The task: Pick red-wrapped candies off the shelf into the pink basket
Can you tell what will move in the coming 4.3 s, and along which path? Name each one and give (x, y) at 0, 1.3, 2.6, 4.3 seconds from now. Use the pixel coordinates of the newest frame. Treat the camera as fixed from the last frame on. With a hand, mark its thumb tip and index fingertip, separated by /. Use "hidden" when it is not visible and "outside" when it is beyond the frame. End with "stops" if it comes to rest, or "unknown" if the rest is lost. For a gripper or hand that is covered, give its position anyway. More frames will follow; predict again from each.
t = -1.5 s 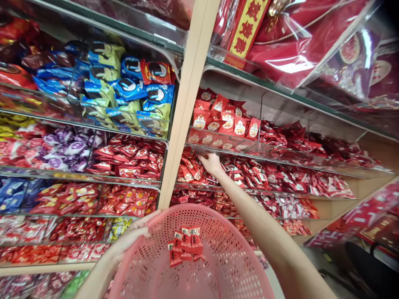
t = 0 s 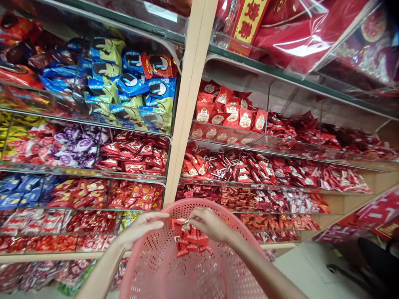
pink plastic basket: (192, 256) (196, 261) (196, 258) (197, 245)
red-wrapped candy: (180, 224) (172, 223) hidden (193, 225)
left hand: (164, 225)/(169, 216) (163, 222)/(159, 226) (163, 223)/(163, 223) (164, 222)/(162, 224)
right hand: (190, 220)/(190, 225) (176, 224)/(178, 217) unknown

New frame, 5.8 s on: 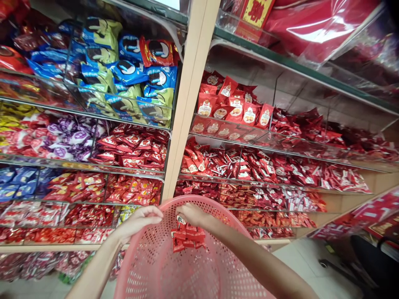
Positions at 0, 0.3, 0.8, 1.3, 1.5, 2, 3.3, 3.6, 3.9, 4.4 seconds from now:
pink plastic basket: (192, 254) (190, 255) (191, 255) (191, 254) (191, 252) (193, 242) (193, 240) (193, 246) (191, 251) (191, 251)
red-wrapped candy: hidden hidden hidden hidden hidden hidden hidden (213, 177) (171, 224) (168, 220)
right hand: (182, 214)/(178, 217) (182, 215)/(179, 217) (166, 245)/(168, 234) (176, 242)/(175, 219) (182, 245)/(181, 220) (204, 170)/(199, 163) unknown

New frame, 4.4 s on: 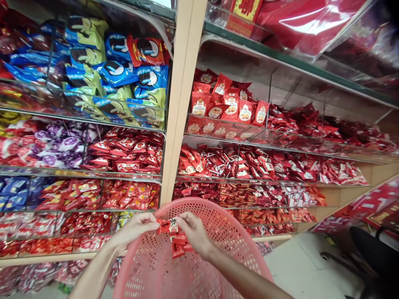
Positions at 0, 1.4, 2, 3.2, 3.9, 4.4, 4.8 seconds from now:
red-wrapped candy: (167, 225) (166, 216) (166, 216) hidden (199, 226) stops
right hand: (177, 219)/(176, 221) (177, 210)/(177, 216) (175, 216)/(177, 223) unknown

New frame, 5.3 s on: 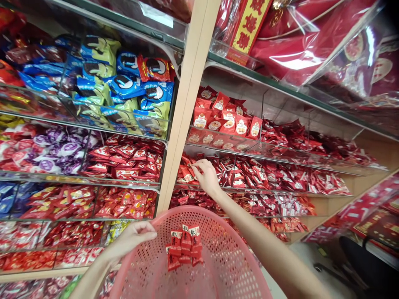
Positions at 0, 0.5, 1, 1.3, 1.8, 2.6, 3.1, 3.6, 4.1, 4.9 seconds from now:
pink plastic basket: (190, 260) (190, 263) (187, 271) (186, 271) (187, 268) (187, 269) (193, 270) (189, 267) (192, 258) (192, 253)
red-wrapped candy: (192, 169) (198, 168) (170, 233) (167, 236) (167, 233) (181, 225) (213, 259) (212, 258) stops
left hand: (157, 234)/(154, 238) (157, 234)/(155, 237) (158, 235)/(160, 231) (158, 234)/(152, 240) stops
right hand: (193, 167)/(191, 168) (209, 165)/(206, 167) (178, 222)/(177, 230) (175, 221)/(175, 228) (175, 217)/(177, 223) (185, 224)/(187, 224) (215, 257)/(216, 254) unknown

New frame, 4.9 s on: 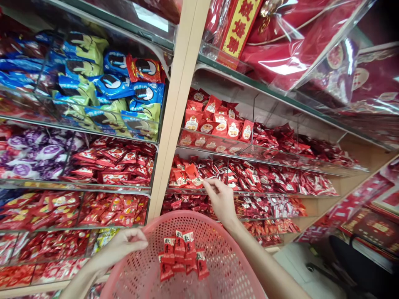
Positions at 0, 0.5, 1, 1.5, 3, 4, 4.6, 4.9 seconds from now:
pink plastic basket: (184, 262) (179, 279) (179, 279) (181, 278) (181, 280) (181, 285) (182, 274) (180, 269)
red-wrapped candy: (202, 265) (201, 273) hidden hidden (202, 267) (204, 271) stops
red-wrapped candy: (196, 182) (157, 257) (152, 255) (150, 253) (200, 246) (200, 251) (199, 255) (198, 255)
left hand: (149, 243)/(144, 248) (147, 247)/(152, 238) (147, 246)/(142, 251) (147, 246)/(142, 252) (148, 244)/(149, 243) (147, 247)/(146, 248) (142, 251)/(142, 251) (142, 251)/(142, 252)
right hand: (204, 184)/(201, 187) (167, 252)/(171, 259) (159, 252)/(162, 254) (153, 253)/(154, 253) (202, 251)/(206, 249) (201, 264)/(197, 244) (194, 181)/(195, 178) (185, 174)/(188, 171)

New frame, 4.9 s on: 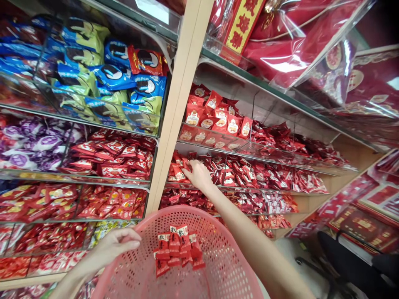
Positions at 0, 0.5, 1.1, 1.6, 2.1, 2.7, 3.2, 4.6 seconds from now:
pink plastic basket: (178, 259) (178, 260) (177, 259) (173, 271) (175, 271) (174, 274) (175, 271) (177, 261)
red-wrapped candy: hidden (193, 162) (195, 161) (194, 211) (192, 244) (197, 246) (194, 242) (192, 241)
right hand: (184, 169)/(187, 166) (193, 161)/(192, 161) (195, 157)/(194, 160) (198, 205)/(200, 209) (198, 244)/(195, 243) (204, 251)/(194, 240) (200, 244)/(188, 232) (173, 175)/(182, 169)

